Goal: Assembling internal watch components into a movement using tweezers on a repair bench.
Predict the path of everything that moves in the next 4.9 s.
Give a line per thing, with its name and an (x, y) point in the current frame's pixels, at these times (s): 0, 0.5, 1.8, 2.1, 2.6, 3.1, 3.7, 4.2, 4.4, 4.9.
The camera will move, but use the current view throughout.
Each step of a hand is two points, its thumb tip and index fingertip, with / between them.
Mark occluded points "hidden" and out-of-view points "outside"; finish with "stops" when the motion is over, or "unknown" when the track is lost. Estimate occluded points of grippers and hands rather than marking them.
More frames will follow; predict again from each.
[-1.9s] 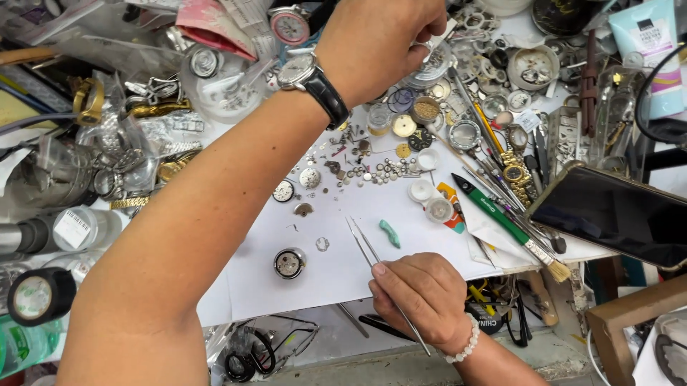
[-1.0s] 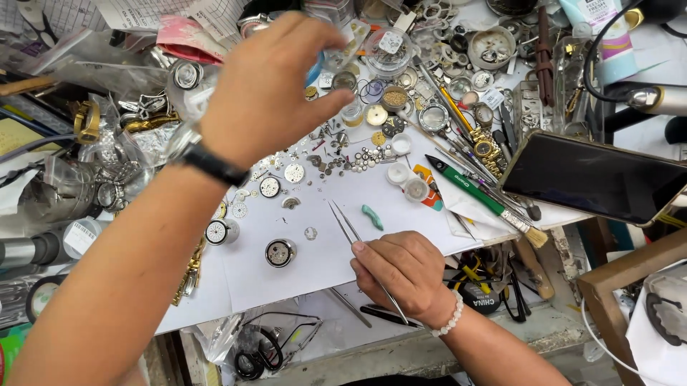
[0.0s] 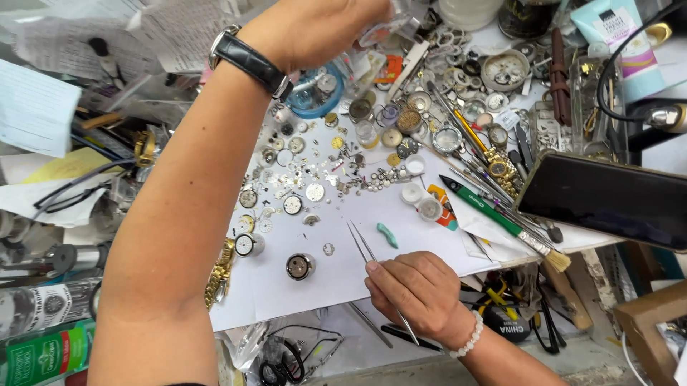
steel tweezers: (382, 282) (381, 285) (385, 277) (383, 276) (382, 277) (499, 202) (471, 149) (499, 130) (512, 127) (507, 143)
clear plastic dust cover: (391, 24) (367, 5) (406, 65) (401, 71) (395, 69) stops
left hand: (384, 11)/(364, 29) outside (391, 86)/(425, 42) (387, 91)/(415, 46) (395, 86)/(414, 42) (290, 250)/(262, 200) (286, 300)/(246, 261) (290, 295)/(251, 262) stops
right hand: (369, 279)/(370, 265) (369, 281)/(370, 269) (372, 274)/(373, 263) (371, 275)/(372, 262) (370, 274)/(371, 261) (478, 191)/(483, 172) (453, 148)/(451, 138) (479, 129)/(485, 117) (489, 124)/(492, 118) (482, 143)/(481, 134)

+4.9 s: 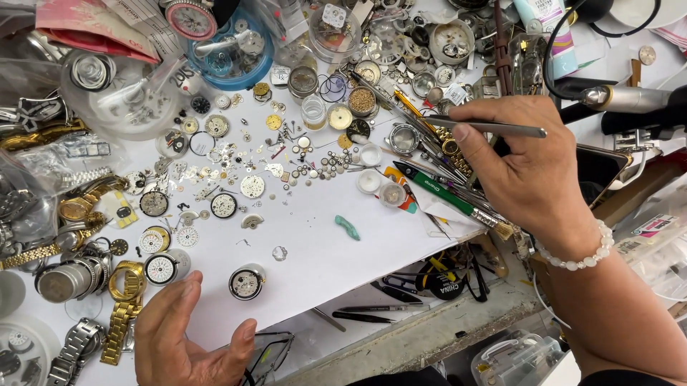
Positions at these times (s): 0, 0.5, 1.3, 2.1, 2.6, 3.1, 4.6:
steel tweezers: (483, 125) (483, 107) (493, 88) (477, 77) (478, 67) (474, 86) outside
left hand: (247, 315)/(189, 288) (251, 316)/(194, 288) (251, 316)/(196, 287) (247, 319)/(196, 288) (248, 317)/(196, 287) (252, 317)/(200, 287) outside
right hand: (458, 125)/(454, 115) (463, 108)/(463, 93) (470, 89)/(467, 79) (459, 78)/(454, 65) (458, 68)/(456, 52) (454, 90)/(450, 76) outside

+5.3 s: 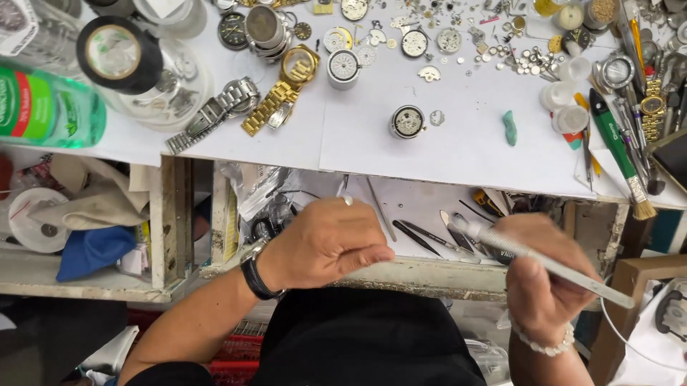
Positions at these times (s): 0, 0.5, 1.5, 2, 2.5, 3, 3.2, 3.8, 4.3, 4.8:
steel tweezers: (540, 261) (465, 188) (477, 257) (554, 204) (440, 66) (414, 73) (412, 75) (408, 82) (421, 80) (401, 81)
left hand: (389, 257)/(375, 258) (430, 153)/(407, 90) (416, 232)/(400, 197) (355, 180)/(328, 177) (360, 105)/(316, 51) (378, 122)/outside (379, 121)/outside (382, 129)/outside (374, 133)/outside (374, 132)/outside
right hand: (524, 256)/(507, 256) (458, 183)/(461, 177) (449, 258)/(456, 228) (564, 206)/(536, 183) (413, 66)/(417, 50) (400, 83)/(392, 59) (398, 82)/(390, 59) (398, 89)/(387, 67) (409, 84)/(403, 66) (396, 87)/(381, 67)

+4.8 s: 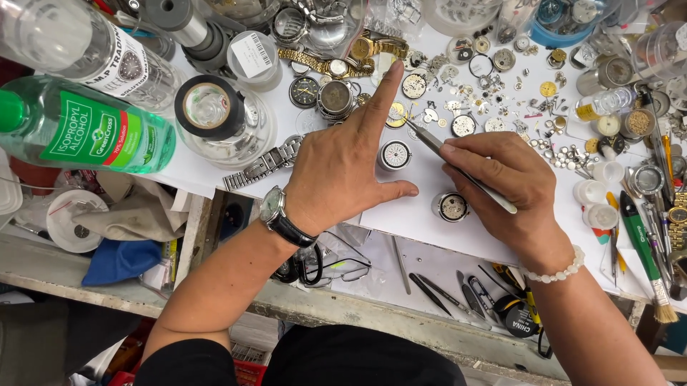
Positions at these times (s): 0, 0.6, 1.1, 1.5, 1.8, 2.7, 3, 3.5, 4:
steel tweezers: (458, 164) (593, 223) (563, 283) (543, 294) (504, 376) (398, 315) (403, 325) (408, 272) (416, 269)
green cleaning putty: (543, 212) (543, 212) (543, 212) (543, 212) (543, 212) (536, 223) (528, 225) (515, 229) (501, 232)
thin white ring: (395, 115) (489, 155) (499, 223) (479, 231) stops
left hand: (417, 196)/(395, 71) (440, 229)/(398, 128) (453, 233)/(466, 168) (454, 217)/(461, 163) (475, 306)/(490, 301) (452, 281)/(454, 279) (448, 304)/(440, 297) (434, 258)/(434, 259) (436, 252)/(440, 257)
right hand: (451, 167)/(443, 151) (582, 216)/(589, 207) (567, 288)/(569, 281) (545, 293)/(545, 287) (464, 353)/(486, 332) (548, 226)/(541, 213) (542, 227)/(547, 222) (517, 235)/(523, 230) (510, 235)/(509, 231)

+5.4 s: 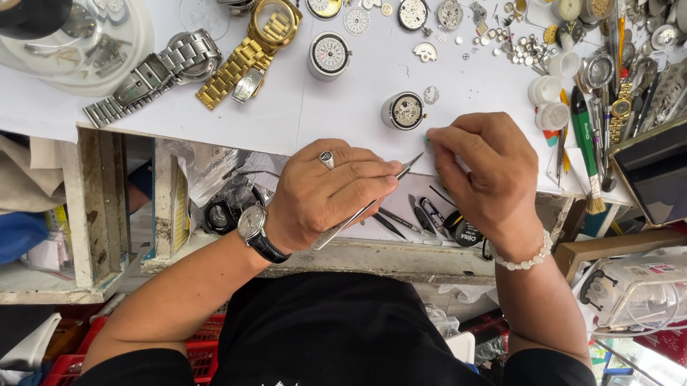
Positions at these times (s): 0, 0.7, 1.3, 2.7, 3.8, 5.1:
steel tweezers: (368, 202) (370, 201) (370, 200) (367, 203) (368, 205) (528, 253)
green cleaning putty: (428, 137) (440, 138) (436, 157) (428, 139) (436, 157) (508, 132)
left hand: (389, 176)/(389, 183) (389, 181)/(392, 182) (389, 183)/(392, 182) (393, 179)/(387, 183) (392, 178)/(391, 183) (437, 187)/(425, 135)
right hand: (442, 138)/(435, 131) (452, 141)/(450, 135) (446, 154)/(443, 155) (444, 138)/(438, 134) (446, 154)/(444, 156) (503, 249)/(532, 245)

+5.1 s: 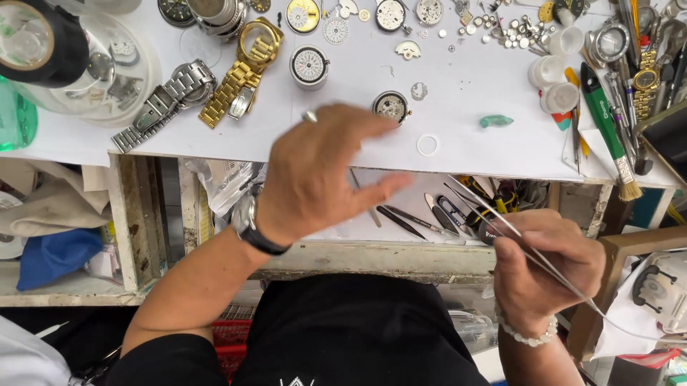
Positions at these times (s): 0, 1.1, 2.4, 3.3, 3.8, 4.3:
steel tweezers: (526, 244) (492, 175) (493, 181) (480, 184) (490, 178) (486, 173)
thin white ring: (427, 145) (408, 120) (393, 114) stops
left hand: (413, 181)/(392, 131) (397, 139)/(388, 69) (396, 138)/(388, 63) (392, 132)/(393, 63) stops
right hand: (499, 241)/(530, 235) (490, 171)/(494, 166) (481, 183)/(488, 162) (453, 172)/(469, 157) (449, 166)/(446, 146) (446, 164)/(446, 144)

